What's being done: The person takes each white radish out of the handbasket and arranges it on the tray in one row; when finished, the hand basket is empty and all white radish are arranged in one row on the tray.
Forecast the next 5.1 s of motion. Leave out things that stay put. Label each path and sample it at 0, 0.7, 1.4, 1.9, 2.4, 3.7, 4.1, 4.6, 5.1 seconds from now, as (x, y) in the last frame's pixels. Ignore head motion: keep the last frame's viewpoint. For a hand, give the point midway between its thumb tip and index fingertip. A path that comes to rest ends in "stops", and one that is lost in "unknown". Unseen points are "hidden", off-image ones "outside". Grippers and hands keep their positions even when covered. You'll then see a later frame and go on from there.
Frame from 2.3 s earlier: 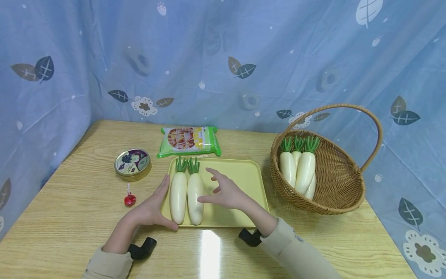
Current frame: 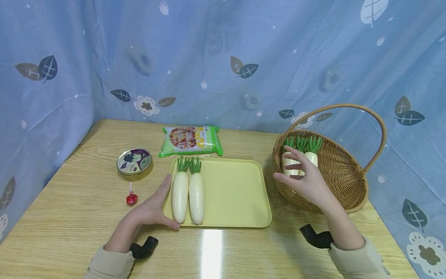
right hand: (281, 160) (299, 163) (307, 165) (312, 162) (312, 161) (305, 167) (308, 166) (314, 159) (318, 154)

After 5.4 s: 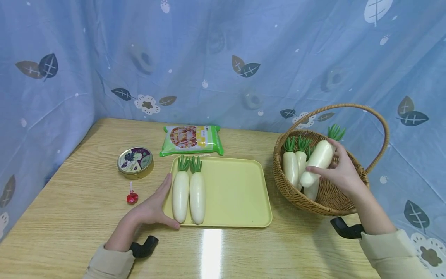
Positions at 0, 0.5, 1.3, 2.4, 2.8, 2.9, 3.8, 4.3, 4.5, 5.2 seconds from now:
white radish with green top: (319, 159) (319, 161) (310, 172) (269, 187) (256, 188) (254, 189) (237, 194) (228, 197) (226, 197) (217, 195)
right hand: (322, 152) (323, 152) (311, 164) (266, 179) (253, 182) (250, 182) (233, 187) (225, 191) (222, 191) (212, 189)

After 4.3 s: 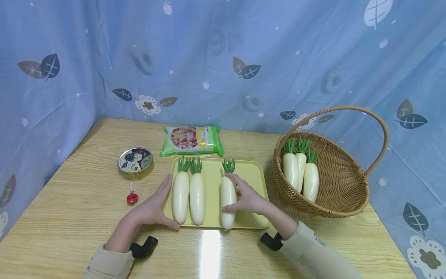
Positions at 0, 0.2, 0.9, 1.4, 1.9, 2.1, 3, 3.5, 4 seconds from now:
white radish with green top: (229, 198) (226, 198) (217, 196) (212, 196) stops
right hand: (225, 192) (222, 191) (212, 190) (207, 189) (204, 189) (203, 189) (204, 187) (208, 184) (213, 180)

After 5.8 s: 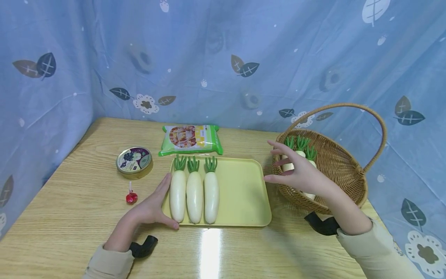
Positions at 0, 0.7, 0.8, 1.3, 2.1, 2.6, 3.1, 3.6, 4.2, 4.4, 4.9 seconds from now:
right hand: (268, 159) (291, 148) (294, 147) (304, 140) (309, 145) (310, 153) (310, 163) (309, 166) stops

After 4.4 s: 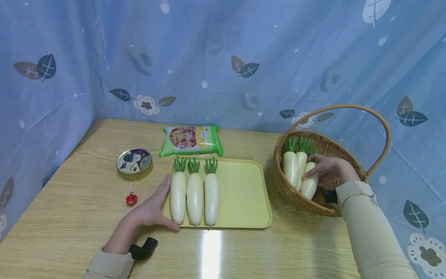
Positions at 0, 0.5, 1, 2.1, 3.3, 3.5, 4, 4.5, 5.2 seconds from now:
white radish with green top: (310, 178) (313, 176) (318, 174) (321, 167) (310, 180) (304, 186) (284, 191) (257, 195) (237, 196)
right hand: (308, 168) (310, 167) (313, 165) (319, 154) (309, 166) (302, 171) (281, 177) (254, 182) (234, 185)

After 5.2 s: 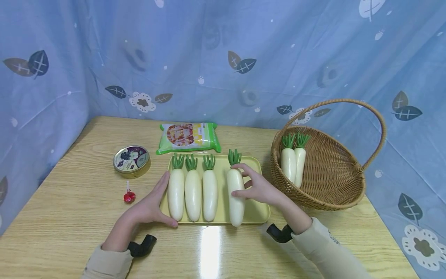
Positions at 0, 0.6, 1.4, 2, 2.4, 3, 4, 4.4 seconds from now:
white radish with green top: (236, 192) (226, 193) (223, 192) (222, 192) (224, 193) (224, 192) (228, 192) (228, 192)
right hand: (232, 181) (223, 182) (218, 181) (217, 181) (217, 181) (217, 181) (224, 180) (228, 177)

